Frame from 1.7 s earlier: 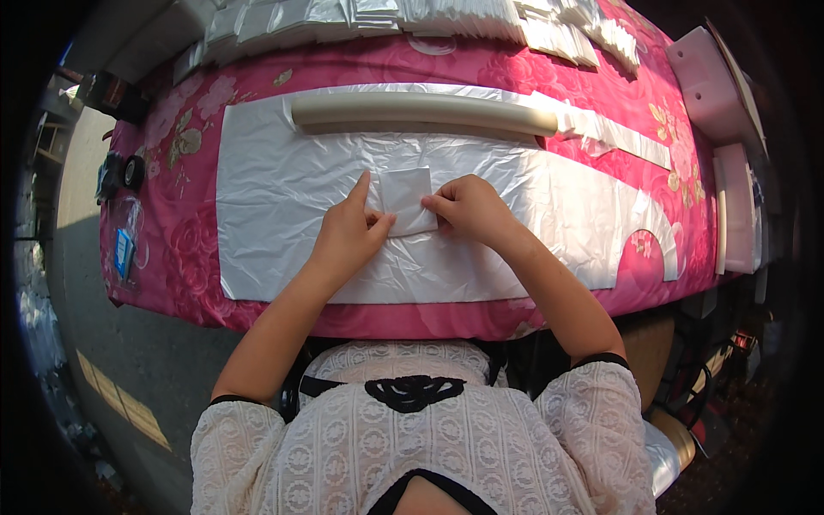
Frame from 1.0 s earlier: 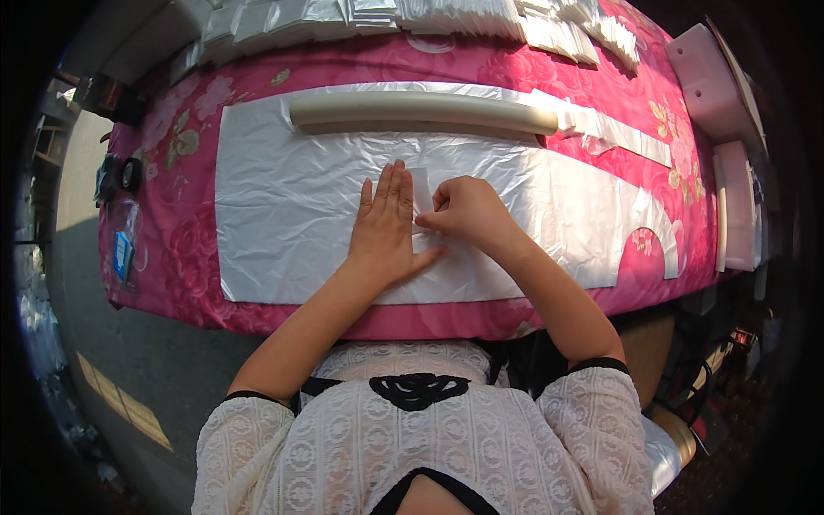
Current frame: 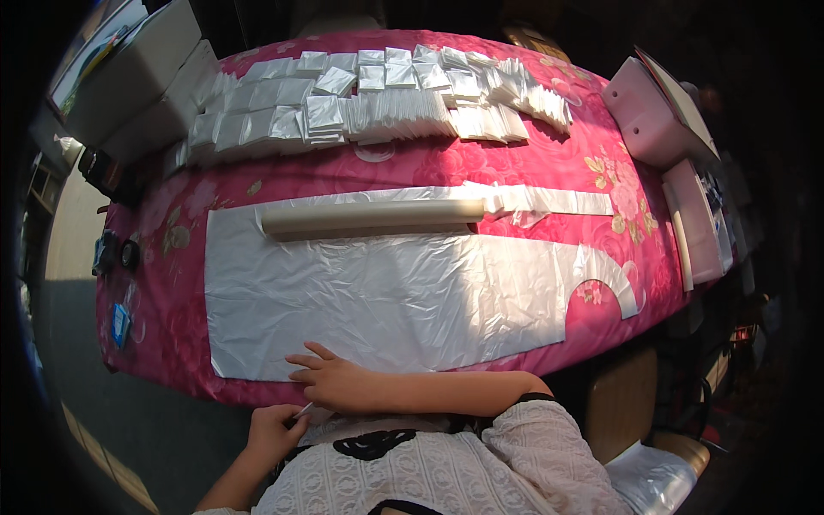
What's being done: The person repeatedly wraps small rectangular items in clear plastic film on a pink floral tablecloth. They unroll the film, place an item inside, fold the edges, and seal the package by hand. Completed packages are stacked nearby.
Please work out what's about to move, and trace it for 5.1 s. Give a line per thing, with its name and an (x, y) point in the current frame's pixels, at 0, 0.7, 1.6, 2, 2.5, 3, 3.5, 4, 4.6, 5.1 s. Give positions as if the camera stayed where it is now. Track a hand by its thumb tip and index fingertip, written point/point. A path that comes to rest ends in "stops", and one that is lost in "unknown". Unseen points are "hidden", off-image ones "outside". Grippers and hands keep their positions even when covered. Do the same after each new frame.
white plastic pipe: (373, 215) (373, 215) (414, 296) (604, 280) (442, 320) (458, 322) (469, 320) (459, 319) (463, 324) (468, 318)
small folded white plastic packet: (313, 411) (537, 130) hidden hidden hidden hidden hidden hidden hidden hidden
thin translucent plastic apron: (399, 290) (399, 290) (399, 290) (399, 290) (399, 290) (466, 285) (429, 306) (345, 284) (364, 287) (389, 281)
left hand: (308, 425)/(305, 414) (314, 384)/(319, 370) (396, 348)/(387, 299) (387, 360)/(381, 313) (446, 347)/(444, 292) (463, 349)/(464, 300) (397, 328)/(401, 326) (214, 298)/(218, 287) (442, 321)/(441, 278) (441, 321)/(438, 280)
right hand: (312, 403)/(313, 394) (527, 132)/(536, 132) (433, 351)/(443, 305) (595, 296)/(616, 279) (461, 354)/(465, 320) (608, 272)/(610, 266) (433, 403)/(433, 371) (456, 402)/(473, 395) (462, 397)/(478, 398) (497, 183)/(483, 185)

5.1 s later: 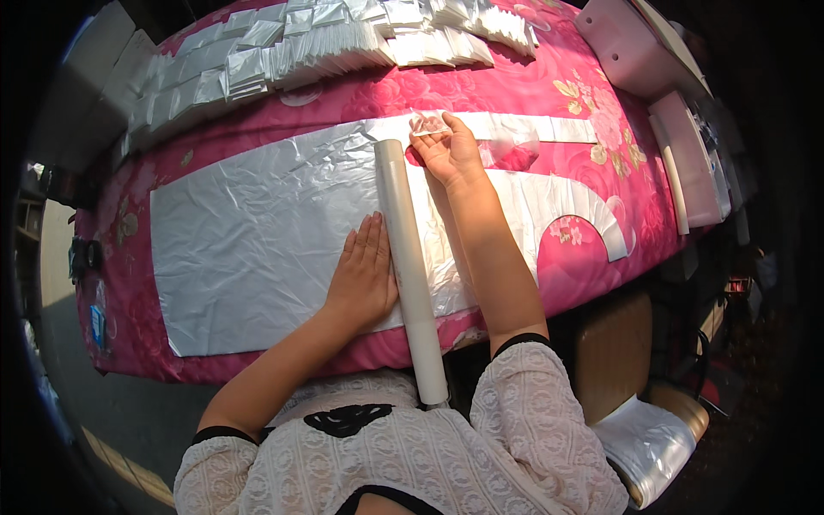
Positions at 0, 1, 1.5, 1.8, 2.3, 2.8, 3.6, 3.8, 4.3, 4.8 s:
white plastic pipe: (411, 270) (411, 270) (411, 270) (411, 270) (411, 270) (344, 286) (205, 305) (200, 309) (239, 297) (234, 298)
thin translucent plastic apron: (335, 232) (289, 234) (272, 239) (277, 232) (278, 250) (279, 259) (209, 267) (206, 274) (238, 260) (234, 254)
left hand: (389, 272)/(380, 225) (409, 269)/(401, 222) (330, 248)/(311, 202) (312, 272)/(288, 229) (277, 314)/(265, 277) (217, 340)/(195, 310) (214, 386)/(190, 364) (214, 376)/(203, 359) (214, 355)/(213, 349) (158, 248)/(147, 229)
right hand: (444, 110)/(430, 115) (176, 302)/(175, 285) (320, 150)/(327, 127) (355, 95)/(357, 89) (475, 215)/(477, 182) (315, 356)/(300, 322) (194, 319)/(175, 293) (194, 328)/(175, 297) (273, 321)/(243, 280) (255, 325)/(229, 286)

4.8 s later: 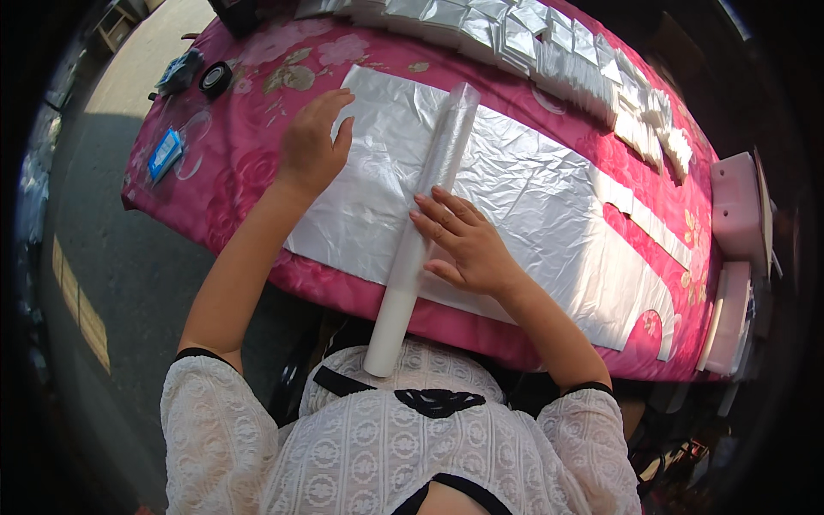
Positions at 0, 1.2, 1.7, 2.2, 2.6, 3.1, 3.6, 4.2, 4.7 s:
white plastic pipe: (421, 229) (353, 209) (439, 212) (402, 275) (387, 288) (360, 334) (475, 252) (476, 245) (539, 254)
thin translucent plastic apron: (435, 187) (360, 158) (470, 172) (451, 238) (435, 253) (536, 213) (490, 227) (492, 221) (482, 242)
left hand: (348, 122)/(349, 94) (334, 320)/(364, 294) (400, 327)/(418, 306) (357, 330)/(378, 343) (359, 349)/(376, 337) (305, 384)/(321, 362) (462, 290)/(486, 251) (449, 361)/(477, 306) (441, 346)/(474, 306)
right hand: (423, 266)/(416, 213) (342, 138)/(346, 130) (435, 189)/(440, 167) (530, 155)/(532, 148) (485, 193)/(485, 200) (606, 169)/(603, 169) (538, 158)/(535, 160) (500, 264)/(504, 229) (563, 286)/(571, 254)

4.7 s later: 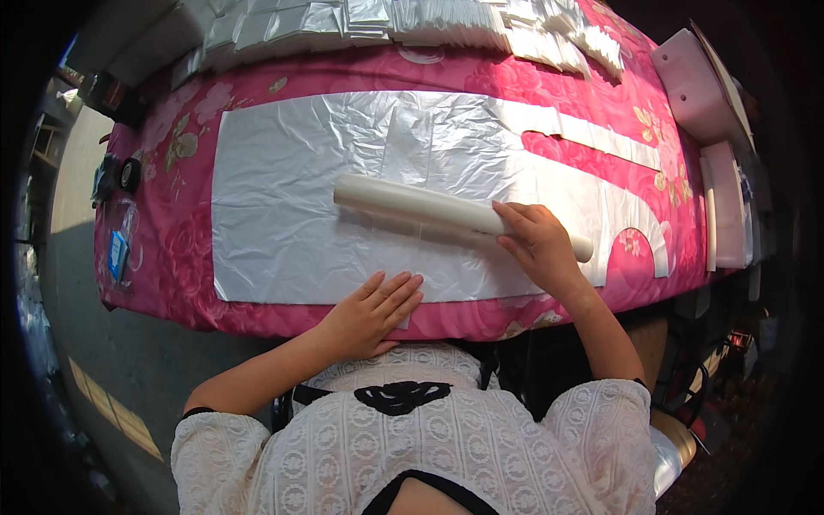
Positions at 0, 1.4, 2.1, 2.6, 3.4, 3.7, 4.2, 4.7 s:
white plastic pipe: (463, 216) (412, 125) stops
thin translucent plastic apron: (403, 225) (396, 230) (396, 189) (400, 246) (409, 218) (411, 228) (383, 255) (340, 326)
left hand: (398, 342)/(415, 293) (383, 321)/(381, 217) (391, 253)/(394, 198) (377, 281)/(395, 256) (427, 263)/(404, 190) (431, 271)/(399, 188) (328, 335)/(335, 336) (316, 339)/(313, 326)
right hand: (503, 241)/(497, 205) (418, 247)/(409, 235) (412, 228)/(407, 183) (426, 261)/(408, 250) (419, 223)/(427, 239) (418, 248)/(439, 240) (341, 269)/(343, 213) (347, 315)/(343, 306)

